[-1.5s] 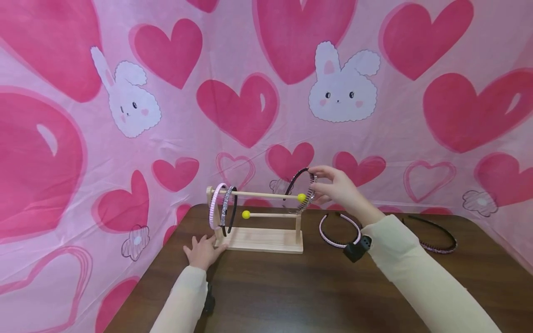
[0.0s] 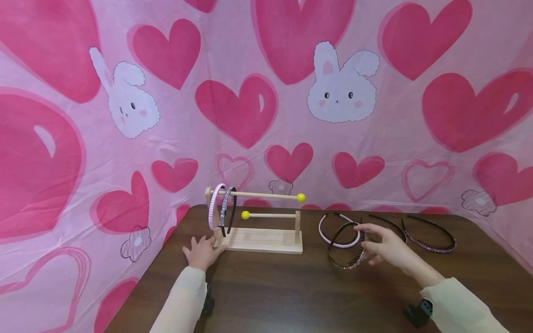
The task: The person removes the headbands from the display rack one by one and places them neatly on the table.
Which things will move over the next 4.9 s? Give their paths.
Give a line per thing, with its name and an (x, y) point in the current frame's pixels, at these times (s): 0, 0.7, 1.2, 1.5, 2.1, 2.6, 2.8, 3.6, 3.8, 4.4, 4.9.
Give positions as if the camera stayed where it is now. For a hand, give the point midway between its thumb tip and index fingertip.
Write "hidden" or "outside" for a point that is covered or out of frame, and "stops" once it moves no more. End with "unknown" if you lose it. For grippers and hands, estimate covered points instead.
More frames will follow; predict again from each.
black headband with bronze rhinestones: (357, 262) (361, 290) (360, 302) (360, 299) (373, 287) stops
right hand: (360, 239) (377, 284) (373, 304) (370, 305) (365, 295) (333, 243) (311, 224) (245, 190) (238, 191) (223, 195) (225, 195)

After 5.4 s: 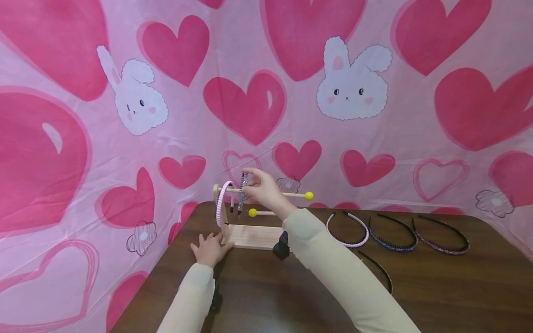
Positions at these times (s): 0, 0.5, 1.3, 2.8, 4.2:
black headband with silver-blue rhinestones: (242, 190) (270, 181) (321, 180) (402, 232) (432, 288)
right hand: (241, 180) (269, 170) (321, 167) (404, 219) (456, 294)

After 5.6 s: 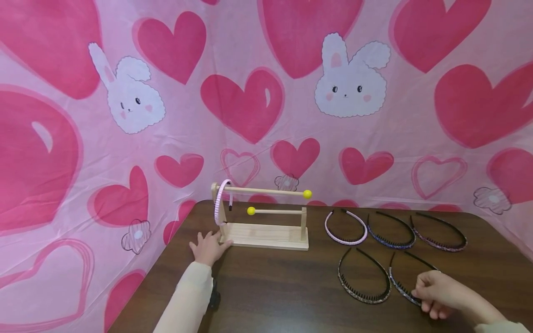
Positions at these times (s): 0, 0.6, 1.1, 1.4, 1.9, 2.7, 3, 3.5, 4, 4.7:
black headband with silver-blue rhinestones: (413, 300) (421, 307) stops
right hand: (421, 298) (402, 241) (377, 203) (360, 180) (326, 159) (262, 161) (243, 172) (225, 183) (214, 193) (216, 195)

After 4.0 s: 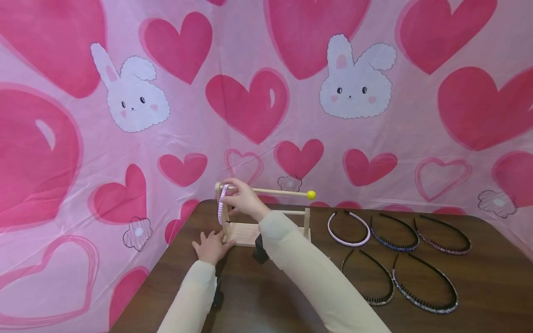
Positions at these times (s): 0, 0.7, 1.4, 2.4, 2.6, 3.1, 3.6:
pink headband with black teeth: (222, 200) (226, 202) (251, 182) (291, 175) (304, 176) (341, 179) hidden
right hand: (219, 192) (220, 195) (248, 175) (291, 162) (304, 163) (343, 166) unknown

